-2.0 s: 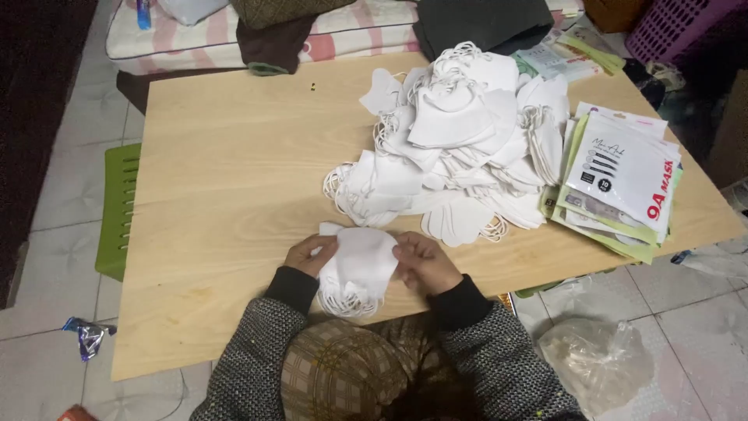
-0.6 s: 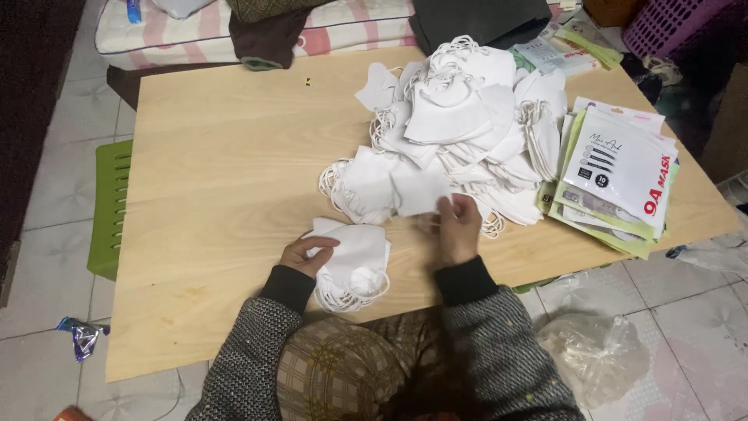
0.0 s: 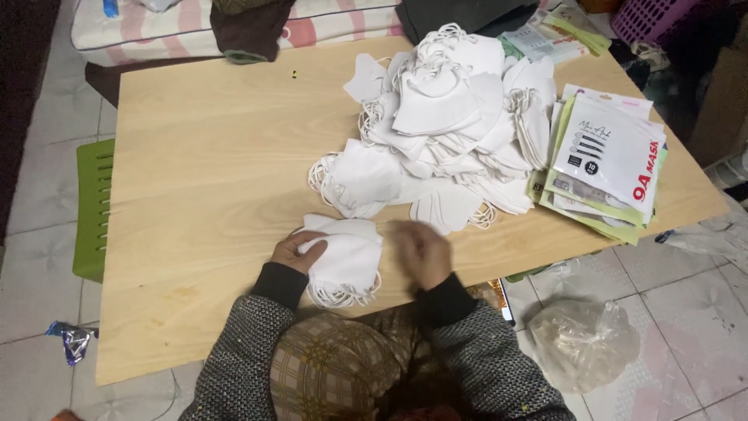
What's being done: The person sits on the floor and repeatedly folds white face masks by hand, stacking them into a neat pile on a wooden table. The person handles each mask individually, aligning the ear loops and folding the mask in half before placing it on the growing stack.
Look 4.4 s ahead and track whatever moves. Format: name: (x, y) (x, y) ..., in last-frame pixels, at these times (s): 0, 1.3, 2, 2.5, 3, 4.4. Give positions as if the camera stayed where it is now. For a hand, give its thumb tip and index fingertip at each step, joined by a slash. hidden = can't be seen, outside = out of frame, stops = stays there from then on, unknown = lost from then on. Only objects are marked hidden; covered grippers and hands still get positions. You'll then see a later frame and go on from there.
stack of white face masks: (344, 260) (342, 261) (345, 264) (342, 261) (342, 262) (344, 244)
white face mask: (363, 177) (399, 202) (346, 256) hidden hidden hidden
white face mask: hidden (355, 177) (394, 191) (401, 209) (350, 250) hidden
left hand: (324, 239)/(325, 234) (319, 235)/(327, 235) (324, 242)/(313, 213) (322, 239)/(328, 234) (320, 238)/(323, 236) (322, 211)/(326, 218)
right hand: (398, 234)/(398, 226) (436, 210)/(435, 207) (410, 201)/(430, 188) (432, 209)/(428, 213) (377, 238)/(381, 246) (378, 257)/(375, 263)

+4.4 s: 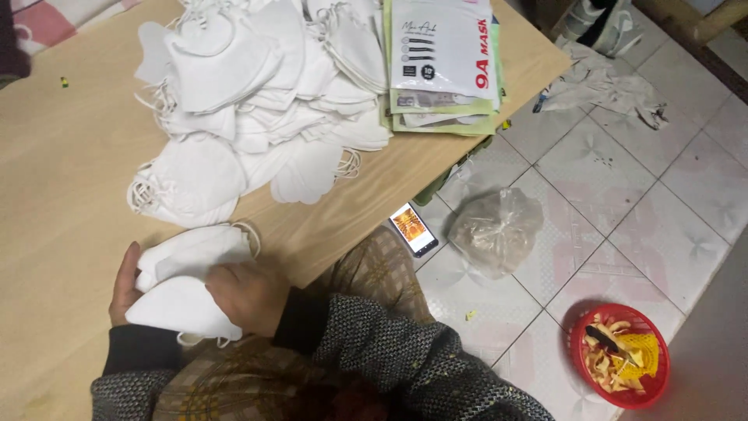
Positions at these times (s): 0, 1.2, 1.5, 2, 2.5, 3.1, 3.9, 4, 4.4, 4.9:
stack of white face masks: (193, 267) (167, 279) (155, 278) (188, 289) (187, 291) (207, 284) (196, 287) (195, 289) (185, 295) (198, 288)
white face mask: (199, 175) (199, 175) (199, 175) (199, 175) (233, 183) (212, 274) (208, 277) (208, 278) hidden hidden
white face mask: hidden hidden hidden hidden hidden (177, 184) (227, 194) (237, 194) (214, 255) (218, 252)
left hand: (137, 246)/(156, 248) (59, 305)/(97, 281) (112, 291)/(92, 284) (147, 288)/(121, 263) (142, 287)/(130, 262) (163, 283)/(160, 273) (161, 282)/(166, 264) (160, 283)/(166, 264) (125, 272)/(165, 260) (157, 280)/(165, 270)
right hand: (211, 276)/(215, 282) (217, 262)/(207, 247) (226, 250)/(224, 225) (223, 267)/(219, 241) (264, 192)/(267, 189) (233, 253)/(232, 246) (278, 201)/(279, 193) (290, 192)/(286, 180) (267, 225)/(259, 215) (271, 229)/(267, 222)

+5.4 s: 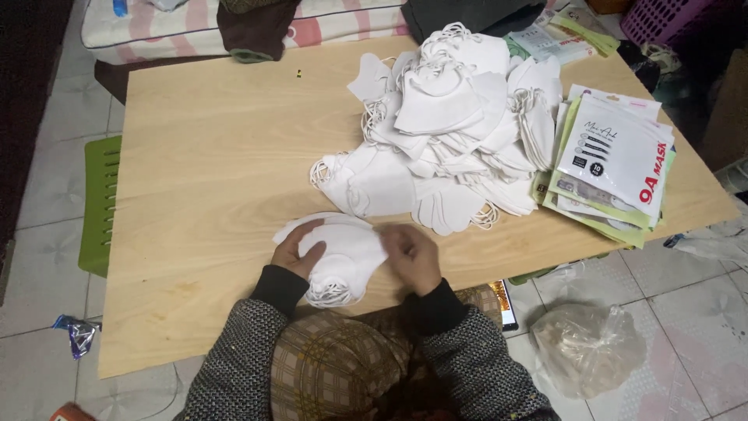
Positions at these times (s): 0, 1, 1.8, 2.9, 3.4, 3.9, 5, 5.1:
white face mask: hidden (368, 177) (410, 197) (349, 255) hidden hidden hidden hidden
white face mask: hidden hidden (356, 179) (384, 187) (362, 250) (345, 255) hidden hidden
white face mask: hidden hidden hidden hidden (355, 178) (355, 178) (356, 253) (349, 260)
left hand: (321, 242)/(318, 220) (319, 235)/(317, 234) (321, 247)/(330, 238) (322, 253)/(332, 243) (315, 233)/(332, 237) (323, 255)/(320, 218) (303, 225)/(322, 240) (309, 229)/(319, 237)
right hand: (385, 235)/(388, 229) (382, 250)/(382, 246) (439, 213)/(442, 206) (410, 205)/(412, 201) (392, 244)/(393, 238) (352, 213)/(357, 191) (414, 242)/(387, 236) (380, 251)/(376, 244)

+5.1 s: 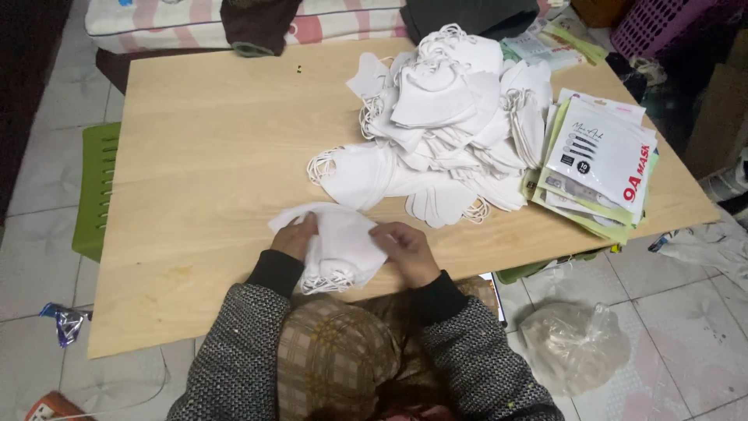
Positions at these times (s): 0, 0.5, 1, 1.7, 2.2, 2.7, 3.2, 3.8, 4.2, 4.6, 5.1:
white face mask: (356, 173) (356, 173) (362, 175) (355, 241) (340, 251) (336, 246) (341, 241) hidden hidden hidden hidden
white face mask: hidden hidden hidden (362, 174) (362, 174) (362, 174) (365, 172) (344, 244) (374, 216) (338, 250) (342, 244)
left hand: (308, 212)/(317, 223) (318, 233)/(316, 230) (318, 239)/(309, 213) (310, 228)/(324, 234) (311, 234)/(316, 235) (317, 238)/(313, 230) (320, 240)/(329, 230) (296, 215)/(314, 226) (314, 229)/(316, 227) (316, 234)/(310, 229) (319, 227)/(305, 196)
right hand: (377, 234)/(373, 229) (390, 216)/(387, 206) (367, 196)/(383, 199) (385, 221)/(383, 216) (364, 241)/(364, 235) (368, 196)/(377, 193) (385, 188)/(392, 182) (376, 221)/(375, 219) (406, 208)/(403, 208) (366, 225)/(366, 225) (383, 191)/(398, 182)

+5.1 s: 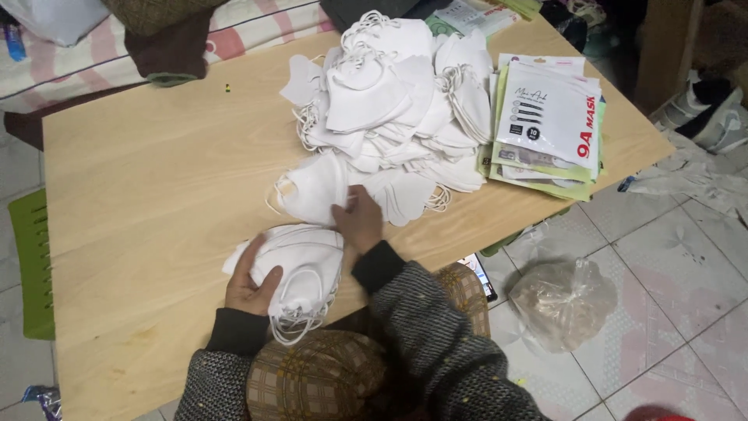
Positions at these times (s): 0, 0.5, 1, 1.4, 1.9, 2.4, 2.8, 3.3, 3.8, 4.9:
stack of white face masks: (294, 274) (296, 266) (284, 215) (279, 201) stops
small bunch of white face masks: (314, 189) (347, 201) (366, 204) (373, 197) (365, 201) (365, 201) (365, 201) (365, 201) (365, 201) hidden
thin stack of white face masks: hidden hidden hidden hidden (338, 273) (319, 271) (325, 273) (334, 279) stops
white face mask: hidden hidden hidden hidden (379, 195) (386, 197) (328, 269) (336, 276) (334, 275) hidden
white face mask: hidden hidden hidden hidden hidden hidden (388, 199) (376, 198) (397, 200) (344, 278)
left hand: (272, 262)/(251, 232) (274, 262)/(280, 254) (273, 210)/(279, 201) (278, 195)/(231, 167) (316, 258)/(318, 252) (303, 255)/(291, 245) (276, 244)/(288, 245) (311, 266)/(318, 254) (305, 258)/(311, 255) (313, 269)/(315, 257)
right hand: (334, 206)/(349, 192) (359, 216)/(386, 193) (387, 219)/(399, 201) (401, 217)/(390, 213) (380, 217)/(405, 189) (417, 212)/(416, 196) (364, 250)/(356, 237) (385, 215)/(408, 192) (404, 222)/(402, 209) (409, 218)/(408, 204)

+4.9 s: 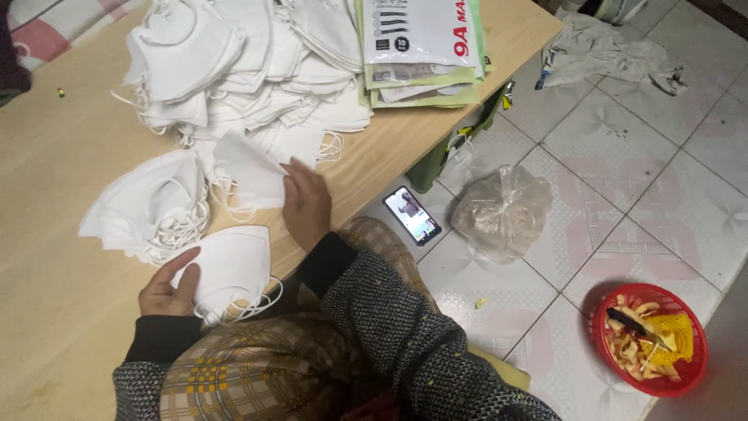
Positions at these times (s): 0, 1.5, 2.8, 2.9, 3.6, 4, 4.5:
thin stack of white face masks: (231, 271) (211, 276) (218, 278) stops
white face mask: (250, 171) (207, 266) hidden hidden hidden hidden hidden
white face mask: hidden (247, 163) (215, 272) stops
left hand: (196, 268)/(199, 254) (160, 269)/(176, 253) (197, 271)/(194, 261) (194, 270)/(188, 259) stops
right hand: (289, 179)/(285, 164) (215, 247)/(218, 234) (228, 239)/(225, 232) (258, 201)/(257, 194) (273, 192)/(280, 181) stops

